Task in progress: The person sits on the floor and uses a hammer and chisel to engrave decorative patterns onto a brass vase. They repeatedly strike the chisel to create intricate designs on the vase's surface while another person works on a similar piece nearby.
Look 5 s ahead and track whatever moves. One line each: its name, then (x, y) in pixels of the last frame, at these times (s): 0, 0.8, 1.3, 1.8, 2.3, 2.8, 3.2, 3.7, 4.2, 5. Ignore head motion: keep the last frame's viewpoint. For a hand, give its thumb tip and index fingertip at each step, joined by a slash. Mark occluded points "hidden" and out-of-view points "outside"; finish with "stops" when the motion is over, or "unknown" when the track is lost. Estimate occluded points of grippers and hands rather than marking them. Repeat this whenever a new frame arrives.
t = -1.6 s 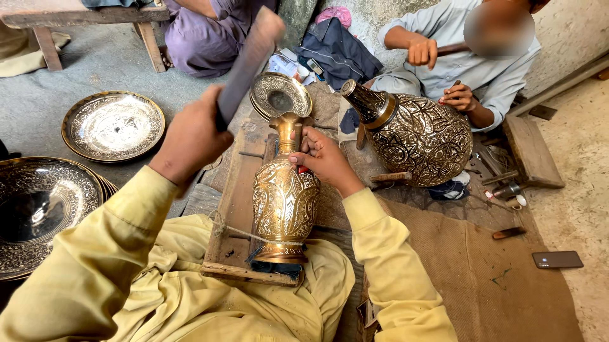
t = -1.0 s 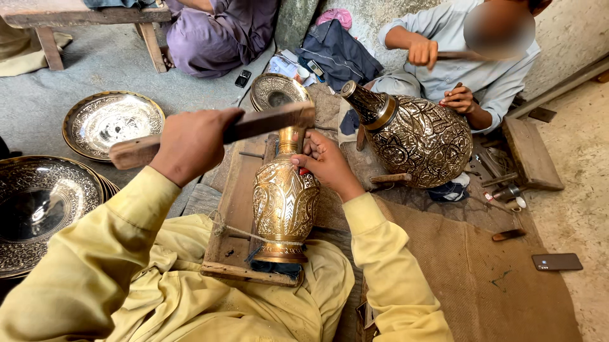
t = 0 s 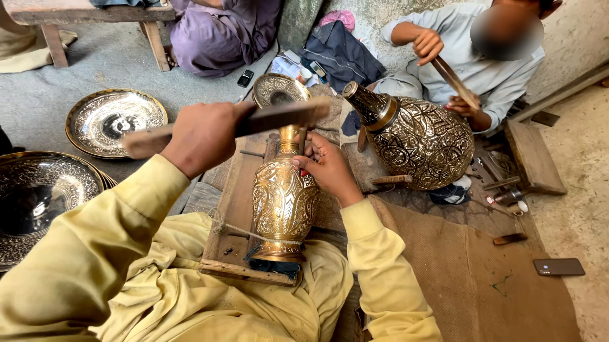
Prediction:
flat wooden striking stick: (226, 126) (252, 115) (224, 142) (182, 184) (211, 157) (218, 151) (233, 123) (247, 110) (269, 104) (296, 97)
small metal chisel: (303, 148) (308, 153) (310, 154) (299, 155) (297, 157) (301, 157) (304, 158) (309, 161) (313, 161) (320, 163)
left hand: (235, 126)/(249, 110) (240, 127)/(258, 107) (225, 143)/(241, 129) (185, 187)/(194, 154) (212, 162)/(226, 127) (220, 154)/(234, 118) (232, 150)/(234, 110) (238, 136)/(248, 101) (253, 125)/(266, 101) (284, 113)/(290, 103)
right hand: (293, 161)/(294, 141) (296, 162)/(303, 144) (299, 163)/(306, 143) (292, 170)/(293, 154) (289, 174)/(292, 162) (293, 173)/(294, 158) (296, 172)/(298, 158) (299, 171)/(305, 156) (302, 169)/(309, 156) (308, 168)/(318, 156)

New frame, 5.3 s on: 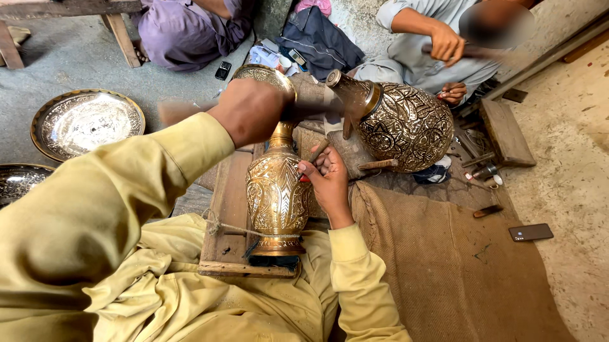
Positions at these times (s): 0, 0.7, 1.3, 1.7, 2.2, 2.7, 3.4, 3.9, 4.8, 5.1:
flat wooden striking stick: (262, 105) (252, 141) (243, 111) (279, 86) (279, 84) (273, 82) (262, 79) (260, 83) (252, 97) (250, 91)
small metal chisel: (313, 158) (338, 158) (307, 145) (307, 146) (307, 145) (305, 144) (305, 143) (304, 143) (300, 143) (299, 144)
left hand: (281, 116)/(281, 111) (236, 163)/(248, 136) (227, 116)/(252, 95) (288, 94)/(289, 90) (282, 97)/(283, 90) (275, 92)/(280, 84) (270, 90)/(267, 90) (271, 96)/(270, 93) (263, 103)/(262, 99) (261, 106)/(261, 100)
right hand: (302, 163)/(312, 151) (327, 156)/(338, 149) (293, 148)/(304, 138) (293, 147)/(305, 141) (292, 148)/(304, 140) (291, 149)/(301, 138) (292, 147)/(302, 136) (290, 146)/(300, 137) stops

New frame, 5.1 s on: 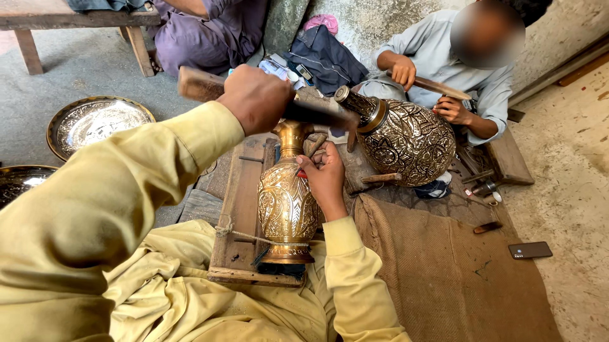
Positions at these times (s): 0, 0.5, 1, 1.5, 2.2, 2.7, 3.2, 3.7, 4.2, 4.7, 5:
flat wooden striking stick: (269, 101) (264, 104) (260, 114) (253, 115) (263, 117) (260, 117) (254, 120) (265, 126) (270, 131) (265, 125) (260, 126)
left hand: (278, 115)/(279, 109) (270, 109)/(278, 100) (267, 112)/(274, 110) (260, 116)/(267, 114) (262, 117)/(275, 101) (255, 120)/(266, 107) (246, 127)/(258, 109) (249, 132)/(271, 103) (272, 128)/(276, 121) (268, 125)/(274, 118) (264, 127)/(268, 124)
right hand: (298, 156)/(309, 146) (299, 155)/(309, 147) (296, 159)/(306, 147) (294, 158)/(304, 149) (293, 161)/(302, 149) (291, 164)/(300, 154) (290, 164)/(297, 154) (292, 166)/(304, 161) (295, 166)/(308, 169) (293, 165)/(306, 164) (292, 167)/(303, 162)

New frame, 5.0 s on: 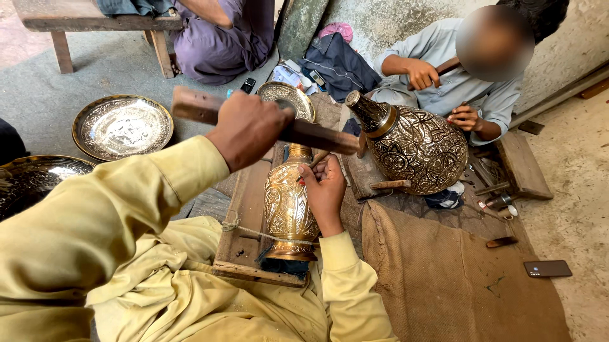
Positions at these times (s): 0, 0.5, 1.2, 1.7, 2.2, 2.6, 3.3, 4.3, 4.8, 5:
flat wooden striking stick: (269, 123) (281, 105) (271, 115) (261, 119) (255, 126) (237, 142) (239, 130) (265, 196) (248, 167) (261, 145)
small metal chisel: (315, 161) (316, 162) (311, 160) (309, 159) (304, 161) (299, 161) (295, 160) (345, 170) (346, 190) (341, 188)
left hand: (274, 125)/(278, 121) (269, 120)/(281, 97) (265, 122)/(272, 114) (254, 124)/(266, 113) (245, 133)/(261, 117) (237, 141)/(248, 125) (225, 154)/(234, 133) (281, 202)/(278, 191) (260, 193)/(252, 172) (244, 163)/(254, 133)
right hand: (300, 165)/(311, 161) (301, 165)/(312, 161) (298, 166)/(307, 160) (296, 166)/(305, 164) (294, 169)/(300, 164) (289, 172)/(294, 160) (287, 174)/(288, 157) (337, 168)/(334, 160) (336, 187)/(346, 179) (329, 184)/(343, 180)

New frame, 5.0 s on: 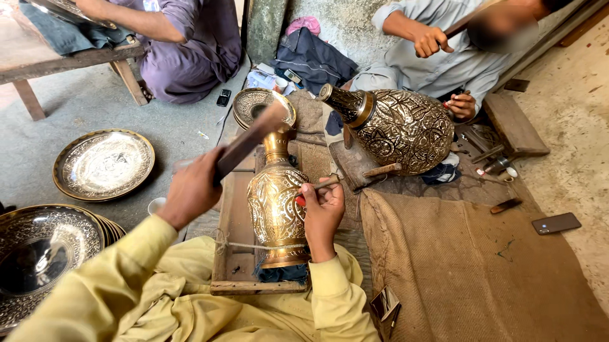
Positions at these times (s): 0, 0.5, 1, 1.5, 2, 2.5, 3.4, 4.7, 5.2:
flat wooden striking stick: (230, 159) (253, 143) (301, 153) (287, 144) (288, 142) (280, 135) (257, 144) (237, 146) (237, 148)
small metal chisel: (319, 186) (318, 187) (318, 187) (315, 186) (315, 186) (313, 185) (307, 184) (296, 176) (293, 177)
left hand: (217, 180)/(221, 148) (275, 146)/(274, 143) (319, 154)/(315, 146) (307, 150)/(300, 151) (301, 148)/(293, 149) (294, 144)/(289, 145) (276, 144)/(272, 145) (239, 148)/(252, 139) (235, 150)/(247, 138)
right hand: (306, 184)/(320, 178) (305, 184)/(315, 186) (305, 185)/(316, 186) (303, 183)/(314, 184) (301, 185)/(313, 184) (299, 186)/(309, 183) (293, 185)/(304, 183) (284, 185)/(292, 180) (282, 186)/(288, 180)

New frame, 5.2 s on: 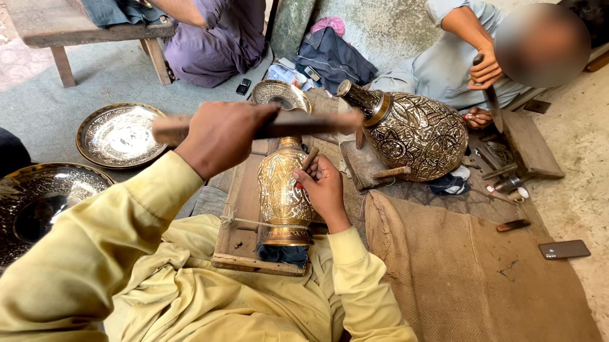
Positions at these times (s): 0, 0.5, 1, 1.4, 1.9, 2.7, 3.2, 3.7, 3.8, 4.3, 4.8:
flat wooden striking stick: (257, 125) (240, 138) (232, 148) (239, 138) (234, 141) (234, 168) (231, 172) (223, 174) (229, 181) (215, 175) (228, 182)
small metal chisel: (307, 163) (304, 160) (299, 162) (298, 163) (294, 165) (291, 169) stops
left hand: (254, 127)/(267, 117) (237, 139)/(252, 125) (229, 149)/(249, 126) (229, 155)/(239, 127) (227, 165)/(235, 134) (225, 184)/(227, 149) (225, 193)/(224, 156) (231, 197)/(219, 161) (228, 201)/(219, 162) (222, 193)/(210, 166) (222, 198)/(220, 165)
right hand: (295, 171)/(302, 166) (292, 172)/(296, 166) (290, 175)/(295, 170) (289, 176)/(294, 170) (288, 179)/(291, 173) (288, 184)/(289, 176) (289, 187)/(290, 179) (289, 189)/(288, 179) (290, 189)/(286, 177) (290, 187)/(286, 166) (290, 189)/(287, 173)

